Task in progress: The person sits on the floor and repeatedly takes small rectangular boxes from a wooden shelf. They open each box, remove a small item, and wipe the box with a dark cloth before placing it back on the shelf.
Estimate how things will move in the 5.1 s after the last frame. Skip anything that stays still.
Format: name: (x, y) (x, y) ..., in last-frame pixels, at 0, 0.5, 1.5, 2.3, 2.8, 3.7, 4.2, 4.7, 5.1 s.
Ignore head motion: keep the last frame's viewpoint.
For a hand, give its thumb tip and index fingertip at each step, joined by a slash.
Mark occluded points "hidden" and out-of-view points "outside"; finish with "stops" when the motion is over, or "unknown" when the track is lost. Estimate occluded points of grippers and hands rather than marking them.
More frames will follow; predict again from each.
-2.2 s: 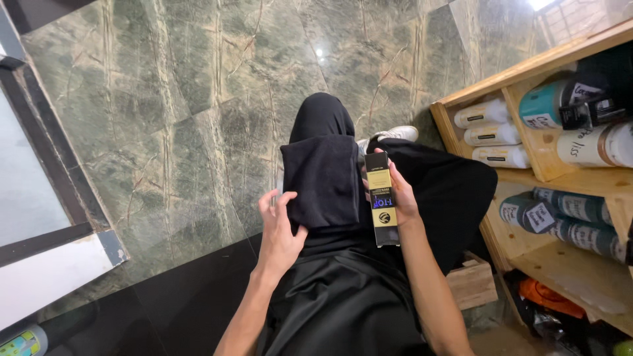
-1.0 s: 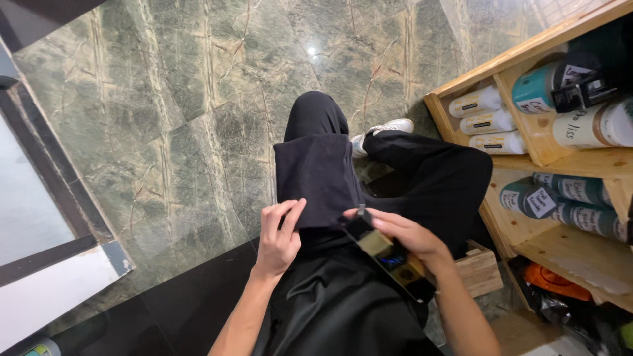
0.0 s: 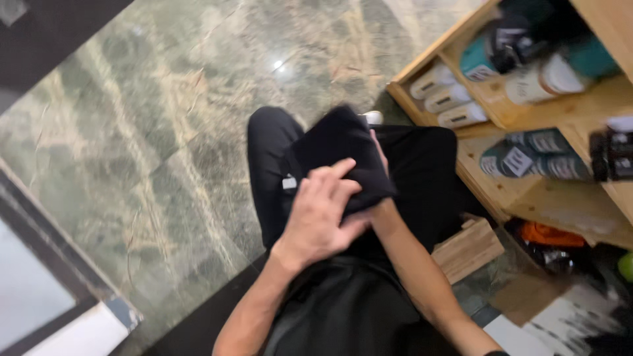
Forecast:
black and gold carton box: (370, 226) (355, 215) (353, 206) (365, 164) (373, 132) (391, 122) (400, 116) (361, 113) (353, 134)
dark cloth: (339, 161) (363, 138) (364, 128) (361, 121) (357, 185) (401, 141) (388, 175) (354, 155) (325, 164)
left hand: (377, 222)/(359, 196) (384, 170)/(377, 123) (387, 161)/(379, 117) (387, 155)/(378, 114) (369, 224)/(376, 183) (422, 182)/(425, 139) (397, 216)/(403, 178) (381, 183)/(346, 142) (317, 165)/(307, 148)
right hand: (359, 143)/(345, 130) (374, 161)/(362, 137) (376, 152)/(371, 131) (378, 139)/(371, 119) (392, 120)/(385, 99) (406, 119)/(399, 97) (419, 87)/(406, 66) (375, 112)/(353, 110) (353, 104)/(341, 109)

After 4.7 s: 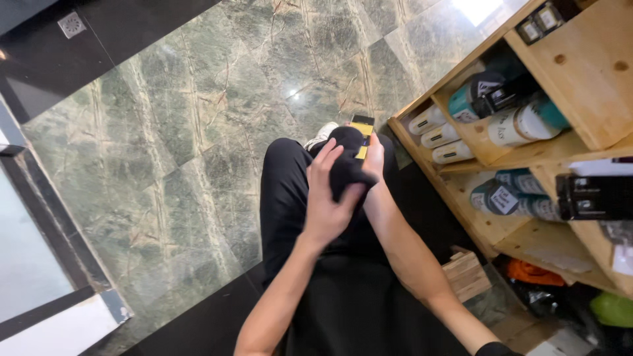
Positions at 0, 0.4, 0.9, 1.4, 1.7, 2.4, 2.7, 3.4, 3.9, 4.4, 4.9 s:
black and gold carton box: (362, 136) (352, 152) (328, 150) (341, 141) (348, 135) (349, 131) (347, 136) (343, 148) (341, 155) (344, 147) (348, 138)
dark cloth: (348, 165) (323, 170) (296, 157) (327, 125) (334, 183) (332, 182) (318, 120) (323, 127) (315, 146) (334, 132) (339, 185)
left hand: (367, 190)/(341, 153) (317, 170)/(310, 155) (316, 181)/(292, 145) (351, 159)/(340, 122) (354, 218)/(350, 184) (354, 214)/(348, 181) (346, 154)/(333, 117) (348, 158)/(337, 121) (309, 135)/(307, 114) (358, 159)/(349, 124) (351, 221)/(353, 187)
right hand: (374, 137)/(355, 133) (354, 127)/(344, 130) (342, 122)/(328, 108) (347, 136)/(337, 120) (366, 118)/(356, 98) (363, 114)/(352, 94) (357, 146)/(352, 123) (346, 130)/(335, 118) (354, 133)/(348, 121) (357, 132)/(350, 118) (360, 123)/(339, 111)

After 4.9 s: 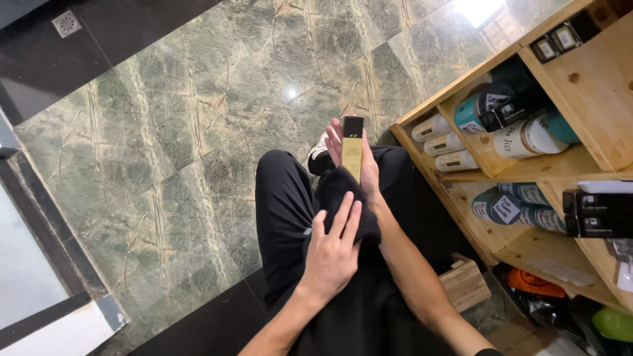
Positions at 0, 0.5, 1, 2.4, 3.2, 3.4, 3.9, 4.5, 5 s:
black and gold carton box: (352, 153) hidden hidden (360, 137) (357, 134) (351, 135) (352, 143) (353, 151) (344, 205)
dark cloth: (344, 206) (336, 157) (331, 156) (345, 183) (347, 186) (343, 192) (349, 153) (320, 186) (338, 136)
left hand: (357, 242)/(360, 209) (359, 191)/(351, 156) (354, 181)/(349, 149) (365, 213)/(366, 184) (369, 218)/(365, 187) (362, 227)/(361, 195) (366, 184)/(361, 148) (322, 209)/(316, 173) (360, 156)/(355, 126)
right hand: (364, 138)/(343, 126) (346, 158)/(341, 138) (357, 152)/(339, 144) (371, 139)/(344, 126) (371, 135)/(345, 121) (367, 134)/(340, 118) (351, 147)/(340, 127) (372, 137)/(365, 124) (355, 154)/(336, 155)

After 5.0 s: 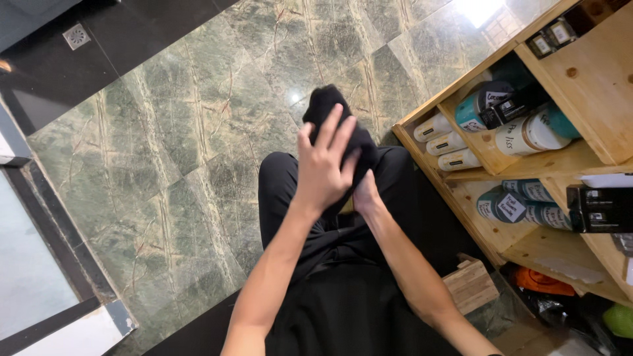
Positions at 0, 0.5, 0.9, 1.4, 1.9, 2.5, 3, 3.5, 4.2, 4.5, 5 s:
black and gold carton box: (347, 205) (369, 164) (375, 158) (396, 169) (438, 150) (599, 24) outside outside outside stops
dark cloth: (338, 133) (326, 179) (361, 178) (331, 213) (352, 206) stops
left hand: (362, 154)/(355, 125) (315, 154)/(318, 139) (375, 184)/(365, 158) (338, 213)/(335, 185) (449, 207)/(453, 165) (587, 64)/(604, 31) (557, 45)/(580, 18) (523, 39)/(595, 1) (525, 39)/outside (520, 42)/(595, 1) (506, 47)/outside
right hand: (357, 153)/(338, 155) (383, 148)/(363, 143) (378, 154)/(361, 155) (403, 153)/(386, 151) (463, 139)/(445, 127) (597, 65)/(616, 36) (626, 12)/outside (598, 20)/outside (617, 19)/outside (610, 20)/outside (589, 29)/(617, 1)

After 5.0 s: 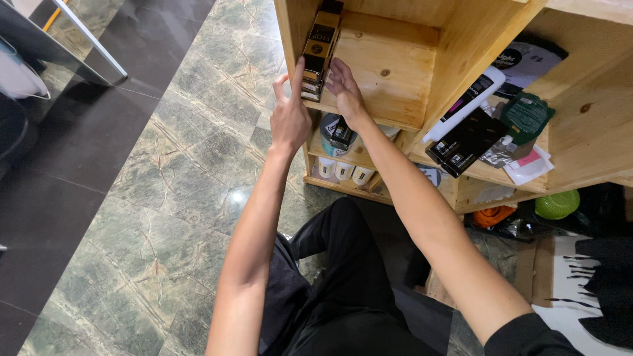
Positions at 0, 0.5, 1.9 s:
black and gold carton box: (320, 42) (316, 62) (316, 62)
black box with yellow print: (343, 133) (343, 133) (260, 252)
left hand: (294, 112)/(302, 66) (304, 128)/(305, 101) (246, 293)/(228, 269)
right hand: (330, 73)/(331, 49) (331, 75)/(332, 57) (335, 136)/(334, 121)

